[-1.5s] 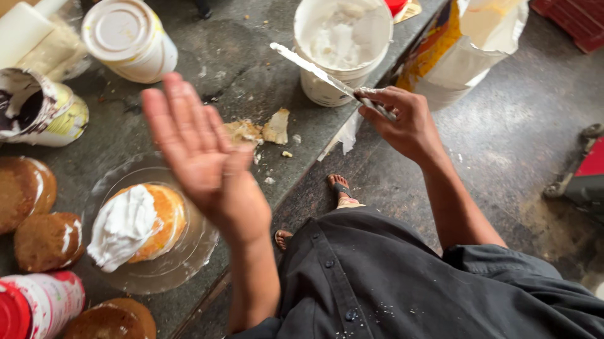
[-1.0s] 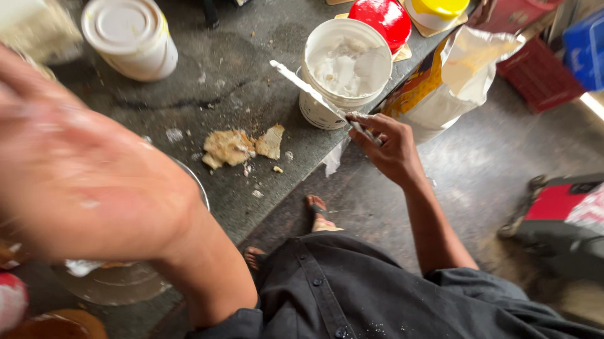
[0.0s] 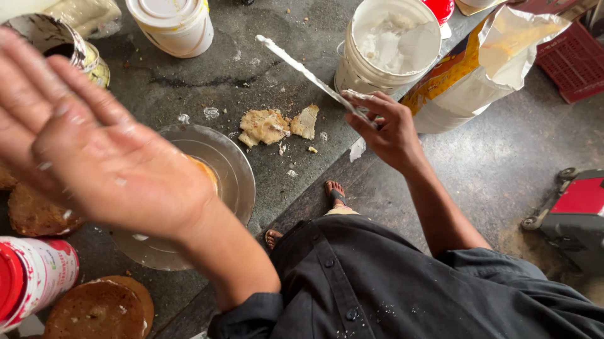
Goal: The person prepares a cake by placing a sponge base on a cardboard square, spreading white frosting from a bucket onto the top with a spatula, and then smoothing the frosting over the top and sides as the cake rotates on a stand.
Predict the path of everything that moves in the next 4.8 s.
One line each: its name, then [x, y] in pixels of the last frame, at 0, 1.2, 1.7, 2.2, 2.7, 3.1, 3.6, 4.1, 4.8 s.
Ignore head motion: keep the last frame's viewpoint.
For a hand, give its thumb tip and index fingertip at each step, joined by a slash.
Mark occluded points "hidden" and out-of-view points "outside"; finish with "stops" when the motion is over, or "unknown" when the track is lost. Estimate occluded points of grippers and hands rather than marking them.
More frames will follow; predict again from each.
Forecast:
long frosting spatula with black handle: [319, 83] [261, 171] [284, 164] [234, 167] [247, 153] [236, 161] [225, 160] [225, 167] [222, 152]
small sponge cake with white frosting: [204, 173] [204, 174] [194, 196] [189, 198] [192, 192] [176, 195] [154, 200] [157, 202] [154, 195]
round metal cake turntable: [184, 198] [202, 187] [177, 200] stops
left hand: [91, 98]/[20, 47] [203, 257]/[204, 252] [173, 246]/[157, 221] [175, 260]/[155, 227] [126, 290]/[127, 235] [110, 218]/[131, 172] [96, 237]/[120, 190] [87, 196]/[131, 155] [77, 216]/[121, 168]
right hand: [349, 118]/[346, 92] [297, 197]/[293, 186] [284, 161]/[277, 170] [235, 160]/[230, 175] [243, 146]/[223, 145] [236, 157]/[212, 159] [227, 153]/[202, 162] [228, 163]/[203, 171] [223, 148]/[206, 154]

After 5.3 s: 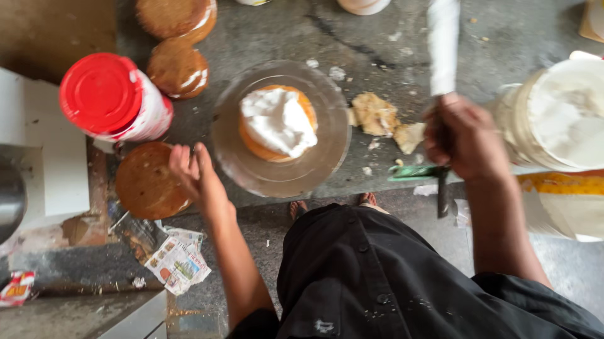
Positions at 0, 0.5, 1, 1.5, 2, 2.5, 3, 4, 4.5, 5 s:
long frosting spatula with black handle: [443, 99] [454, 85] [419, 115] [392, 111] [330, 137] [331, 163] [336, 184] [354, 164] [350, 177] [347, 166]
small sponge cake with white frosting: [278, 122] [278, 122] [278, 122] [278, 122] [278, 122] [254, 136] [264, 153] [262, 153] [264, 149] [263, 146]
round metal cake turntable: [281, 129] [281, 129] [281, 129] [281, 129] [281, 129] [263, 137] [271, 152] [271, 153] [272, 149] [270, 146]
left hand: [198, 149]/[174, 147] [174, 169]/[143, 175] [177, 167]/[148, 167] [141, 176]/[135, 174] [170, 139]/[182, 135] [219, 141]/[224, 141] [251, 193]/[254, 198] [232, 186]/[235, 182] [249, 191]/[250, 193] [239, 188]/[241, 190]
right hand: [449, 96]/[431, 113] [464, 105]/[441, 92] [431, 124]/[408, 111] [403, 146]/[390, 124] [347, 186]/[346, 172] [339, 199]/[347, 194] [355, 218]/[356, 213] [374, 200]/[375, 194] [369, 212]/[371, 204] [366, 199]/[372, 194]

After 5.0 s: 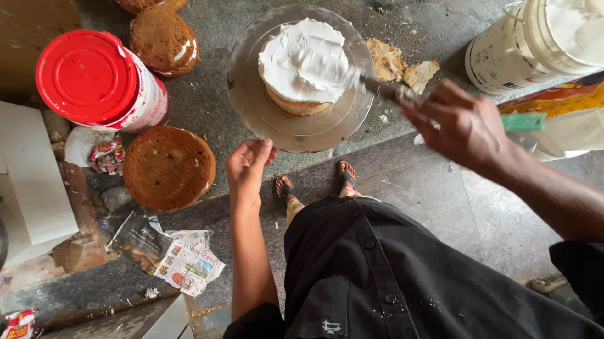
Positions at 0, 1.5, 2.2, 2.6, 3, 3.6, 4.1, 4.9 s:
long frosting spatula with black handle: [382, 89] [378, 110] [367, 123] [370, 124] [362, 125] [371, 117] [377, 93] [369, 103]
small sponge cake with white frosting: [304, 66] [309, 71] [300, 67] [302, 76] [299, 77] [305, 68] [298, 72] [305, 69]
round metal cake turntable: [301, 79] [306, 86] [297, 80] [298, 87] [293, 90] [303, 79] [296, 79] [302, 79]
left hand: [269, 144]/[269, 147] [316, 159]/[318, 157] [275, 142]/[277, 130] [247, 123]/[256, 134] [277, 150]/[292, 151] [203, 71]/[233, 70] [264, 131]/[286, 140] [279, 135]/[283, 131]
right hand: [410, 116]/[414, 112] [405, 138]/[402, 129] [391, 146]/[390, 142] [409, 144]/[396, 133] [389, 149]/[390, 143] [395, 140]/[396, 134] [399, 128]/[400, 115] [391, 133]/[389, 120]

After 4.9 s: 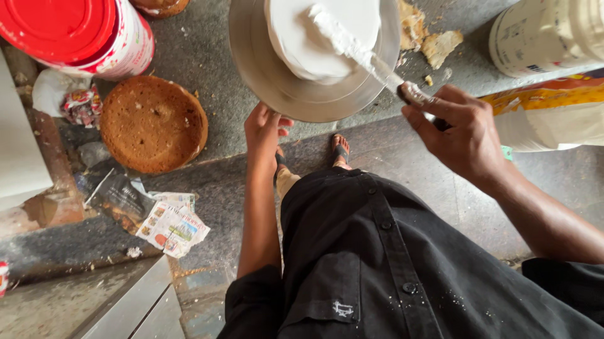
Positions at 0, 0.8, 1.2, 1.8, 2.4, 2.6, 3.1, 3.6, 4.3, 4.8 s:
long frosting spatula with black handle: [389, 78] [362, 93] outside outside outside outside [508, 19] [362, 36] [351, 9] [340, 14]
small sponge cake with white frosting: [323, 28] [314, 9] [317, 24] [317, 24] [317, 24] [317, 24] [346, 14] [338, 22] [327, 20] [318, 15]
round metal cake turntable: [314, 40] [303, 33] [271, 42] [289, 49] [255, 62] [290, 50] [343, 27] [345, 23] [338, 19] [329, 15]
left hand: [278, 103]/[282, 98] [249, 97]/[254, 85] [305, 128]/[292, 102] [314, 133]/[309, 111] [285, 137]/[279, 113] [309, 126]/[302, 109] [291, 84]/[304, 84] [304, 83]/[318, 78] [307, 83]/[319, 73] [313, 82]/[331, 85]
right hand: [408, 114]/[408, 100] [398, 124]/[394, 123] outside outside outside outside [586, 0]/outside [410, 15]/outside outside outside

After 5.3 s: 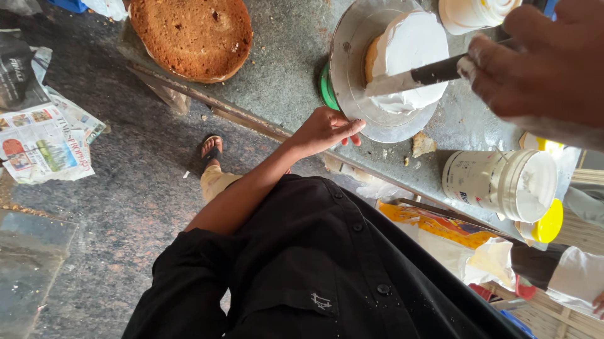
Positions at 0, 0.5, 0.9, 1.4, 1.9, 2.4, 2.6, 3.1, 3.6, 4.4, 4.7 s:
long frosting spatula with black handle: [439, 72] [443, 81] [437, 83] [436, 57] [440, 65] [440, 56] [439, 50] [426, 59] [415, 78] [516, 181] [536, 201]
small sponge cake with white frosting: [407, 62] [411, 59] [404, 56] [412, 62] [414, 68] [418, 65] [415, 63] [405, 63] [408, 74] [429, 74] [429, 74]
round metal cake turntable: [387, 70] [388, 68] [379, 66] [387, 70] [390, 74] [395, 69] [394, 69] [383, 70] [378, 79] [320, 59] [311, 55]
left hand: [362, 125]/[361, 133] [359, 117]/[360, 126] [334, 86]/[337, 106] [348, 107]/[348, 115] [343, 86]/[342, 96] [369, 123]/[368, 128] [373, 127]/[372, 130] [341, 95]/[340, 105] [330, 99]/[328, 107] [275, 86]/[283, 88] [276, 88]/[281, 82]
right hand: [497, 77]/[479, 56] [500, 93]/[476, 67] [499, 92]/[469, 66] [492, 69]/[477, 46] [499, 80]/[481, 54] [521, 82]/[484, 54] [509, 59]/[474, 25] [509, 84]/[462, 60] [480, 97]/[456, 73] [563, 211]/[560, 206] [538, 201]/[535, 202]

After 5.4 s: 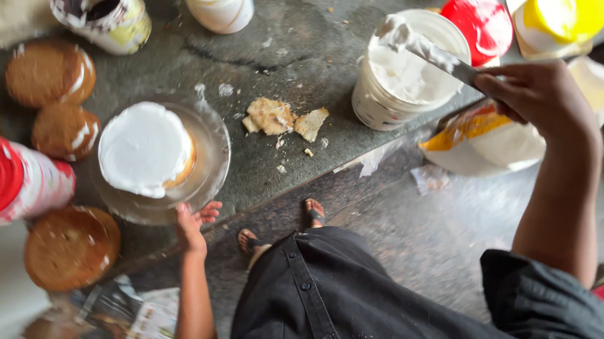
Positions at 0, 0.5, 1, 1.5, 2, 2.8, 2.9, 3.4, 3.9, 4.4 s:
long frosting spatula with black handle: [462, 72] [339, 89] [154, 141] [133, 156] [146, 153] [137, 140] [142, 142] [174, 156] [177, 156] [175, 149]
small sponge cake with white frosting: [147, 150] [147, 150] [141, 153] [147, 151] [161, 146] [156, 151] [155, 149] [183, 152] [171, 152] [189, 155]
round metal cake turntable: [161, 159] [196, 138] [199, 134] [200, 131] [208, 127] [206, 131] [206, 129] [231, 132] [221, 130] [236, 132]
left hand: [178, 203]/[204, 195] [198, 185]/[211, 184] [186, 175]/[199, 173] [194, 170]/[208, 164] [210, 172]/[229, 168] [218, 176]/[232, 179] [215, 174]/[230, 178] [219, 173]/[234, 182] [214, 178]/[227, 182] [220, 174]/[236, 180]
right hand: [481, 82]/[480, 77] [363, 89]/[351, 77] [171, 113]/[161, 107] [143, 138]/[125, 128] [166, 138]/[144, 135] [156, 122]/[149, 115] [162, 122]/[151, 117] [199, 122]/[197, 126] [210, 121]/[203, 114] [204, 105]/[205, 101]

